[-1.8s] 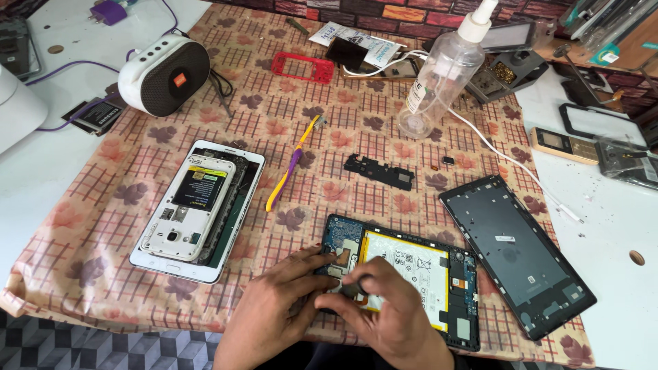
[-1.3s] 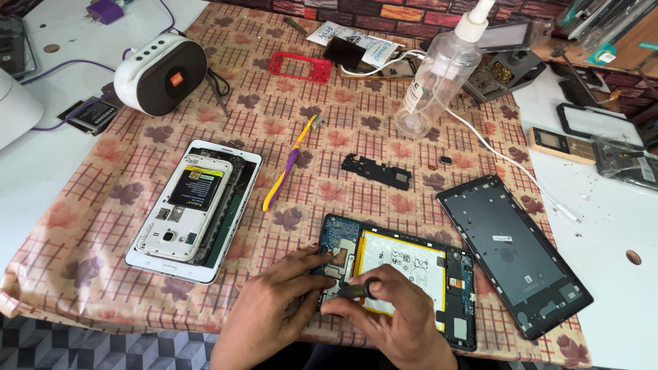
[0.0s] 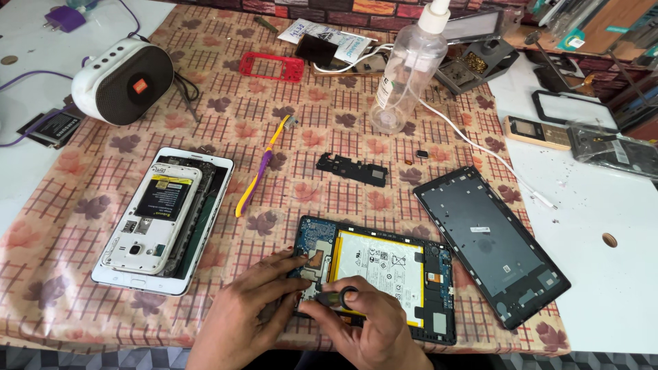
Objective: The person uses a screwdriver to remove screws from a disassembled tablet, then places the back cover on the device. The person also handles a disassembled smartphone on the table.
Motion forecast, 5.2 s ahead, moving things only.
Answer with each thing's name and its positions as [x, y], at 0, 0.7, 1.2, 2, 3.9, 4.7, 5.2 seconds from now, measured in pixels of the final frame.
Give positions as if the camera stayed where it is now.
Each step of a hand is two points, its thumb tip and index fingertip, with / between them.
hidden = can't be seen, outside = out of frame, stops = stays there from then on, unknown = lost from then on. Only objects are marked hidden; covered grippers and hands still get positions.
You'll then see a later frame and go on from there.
black and green screwdriver: [335, 298] [427, 266] [551, 253] [513, 231] [382, 281] [393, 280] [381, 288]
left hand: [293, 301]/[303, 283] [296, 306]/[306, 288] [297, 306]/[306, 289] [300, 306]/[307, 288] [305, 306]/[315, 289] [312, 333]/[323, 319] [311, 320]/[319, 299]
right hand: [310, 310]/[353, 285] [399, 278]/[470, 261] [526, 256]/[591, 260] [494, 240]/[553, 234] [371, 296]/[422, 255] [377, 294]/[435, 259] [368, 303]/[422, 267]

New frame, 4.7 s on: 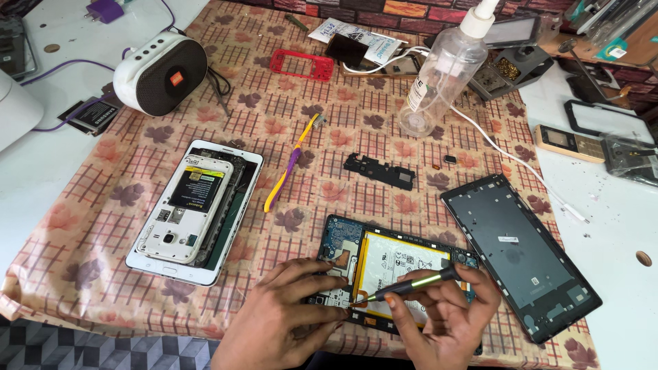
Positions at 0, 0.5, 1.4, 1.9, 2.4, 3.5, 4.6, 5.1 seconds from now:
black and green screwdriver: [411, 285] [399, 292] [354, 286] [372, 300] [372, 306] [573, 260] [574, 274] [392, 291]
left hand: [329, 332]/[339, 318] [328, 318]/[337, 299] [318, 309]/[330, 295] [319, 309]/[329, 291] [320, 312]/[331, 292] [316, 316]/[317, 306] [315, 312]/[317, 303] [318, 311]/[325, 300]
right hand: [395, 297]/[457, 266] [384, 306]/[442, 273] [353, 312]/[372, 283] [355, 326]/[391, 299] [348, 325]/[389, 292] [554, 261]/[627, 265] [543, 273]/[629, 278] [381, 301]/[439, 271]

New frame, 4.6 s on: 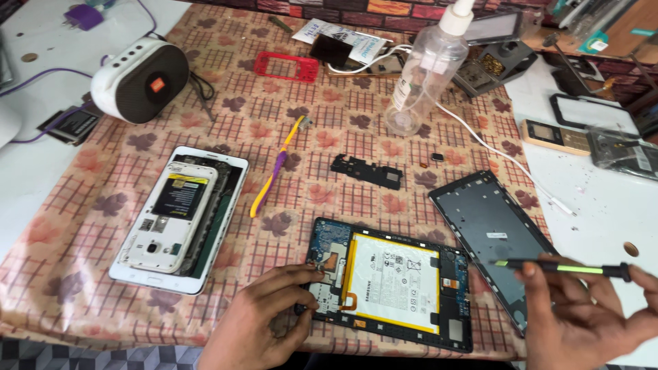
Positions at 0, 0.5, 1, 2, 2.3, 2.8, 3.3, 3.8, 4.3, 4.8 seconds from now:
black and green screwdriver: [563, 267] [385, 291] [386, 294] [383, 301] [353, 301] [340, 297] [344, 301] [345, 301] [341, 308] [494, 279]
left hand: [308, 316]/[310, 307] [311, 314]/[318, 303] [302, 308]/[320, 300] [308, 318]/[313, 314] [296, 303]/[309, 290] [289, 294]/[305, 281] [291, 293]/[304, 282] [291, 292]/[303, 283] [289, 290]/[302, 281] [279, 295]/[297, 283]
right hand: [534, 267]/[616, 269] [374, 301]/[431, 269] [372, 304]/[429, 275] [367, 308]/[425, 285] [353, 316]/[379, 287] [325, 319]/[352, 287] [326, 324]/[353, 289] [331, 322]/[361, 288] [334, 324]/[360, 297] [463, 284]/[520, 280]

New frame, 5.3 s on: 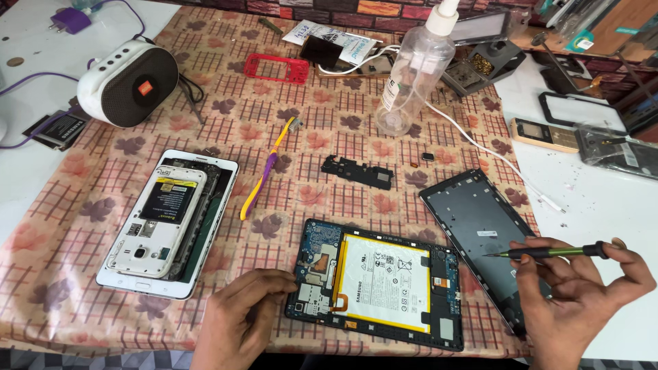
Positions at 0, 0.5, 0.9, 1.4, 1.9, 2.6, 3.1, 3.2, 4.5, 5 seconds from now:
black and green screwdriver: [549, 252] [537, 249] [538, 246] [451, 275] [358, 281] [394, 265] [370, 265] [369, 265] [370, 265] [374, 269]
left hand: [269, 298]/[286, 286] [271, 298]/[287, 286] [271, 299]/[288, 286] [291, 293]/[299, 281] [295, 292]/[304, 279] [296, 292]/[305, 281] [296, 293]/[303, 279] [296, 292]/[303, 279] [298, 298]/[305, 281] [297, 302]/[307, 283]
right hand: [525, 260]/[592, 255] [516, 255]/[582, 248] [518, 252]/[584, 241] [431, 283]/[501, 263] [345, 296]/[398, 257] [385, 273]/[440, 255] [358, 277]/[409, 248] [357, 277]/[409, 249] [360, 278]/[410, 251] [364, 280]/[417, 255]

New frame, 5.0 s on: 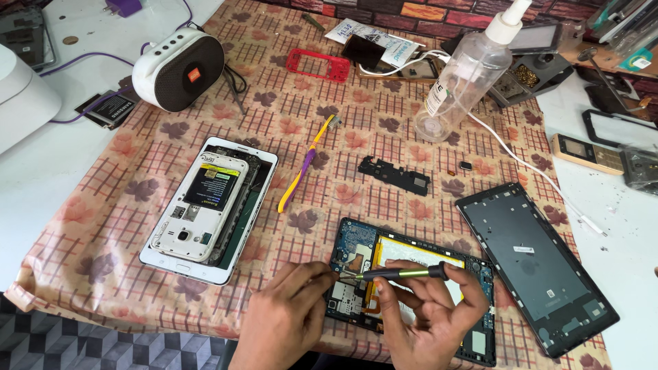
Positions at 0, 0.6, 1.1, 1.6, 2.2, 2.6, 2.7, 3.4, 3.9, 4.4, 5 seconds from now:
black and green screwdriver: [399, 273] [391, 274] [372, 266] [357, 282] [349, 264] [354, 275] [357, 261] [341, 268] [328, 271] [439, 279] hidden
flat black plastic speaker module: [394, 175] [394, 175] [394, 175] [394, 175] [397, 177] [379, 171] [374, 178] [377, 166] [367, 162] [383, 193] [463, 317]
left hand: [318, 298]/[329, 280] [316, 292]/[329, 275] [316, 290]/[328, 273] [312, 278]/[319, 257] [377, 178]/[390, 159] [371, 182]/[367, 159] [372, 188]/[366, 164] [376, 179]/[365, 164] [370, 173]/[351, 163] [378, 197]/[364, 185] [454, 321]/[435, 322]
right hand: [387, 283]/[445, 263] [379, 287]/[436, 265] [364, 283]/[404, 254] [344, 290]/[367, 266] [350, 275]/[370, 254] [325, 281]/[372, 263] [335, 277]/[377, 254] [329, 279]/[367, 256] [310, 285]/[345, 269] [425, 289]/[476, 257] [445, 342]/[446, 324]

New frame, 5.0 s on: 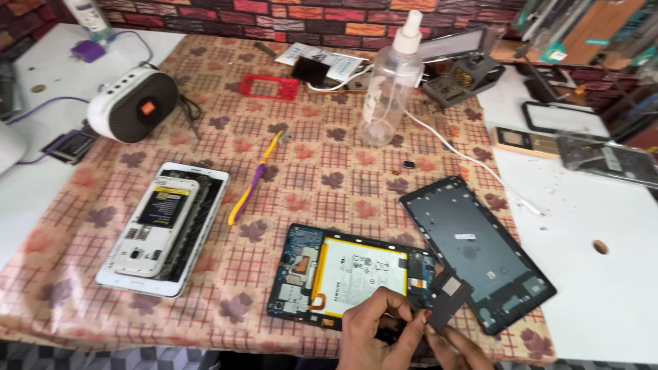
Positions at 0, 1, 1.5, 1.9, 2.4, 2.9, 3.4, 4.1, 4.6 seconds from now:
black and green screwdriver: hidden hidden hidden [425, 344] [426, 329] [421, 353] [406, 355] outside hidden
flat black plastic speaker module: [439, 311] [432, 357] [409, 310] [405, 297] [403, 299] [403, 297] [401, 294] [400, 301] [397, 304]
left hand: [420, 315]/[403, 318] [401, 344]/[415, 330] [395, 340]/[399, 320] [416, 369]/[396, 303] [413, 361]/[393, 305] [400, 353]/[392, 316] [390, 353]/[391, 313] [397, 350]/[389, 284] [389, 354]/[388, 313]
right hand: [432, 341]/[432, 322] [475, 342]/[483, 319] [428, 345]/[418, 313] [429, 329]/[414, 302] [430, 325]/[409, 304] [434, 345]/[412, 311] [425, 347]/[409, 301] [408, 353]/[411, 320] [399, 347]/[402, 348]

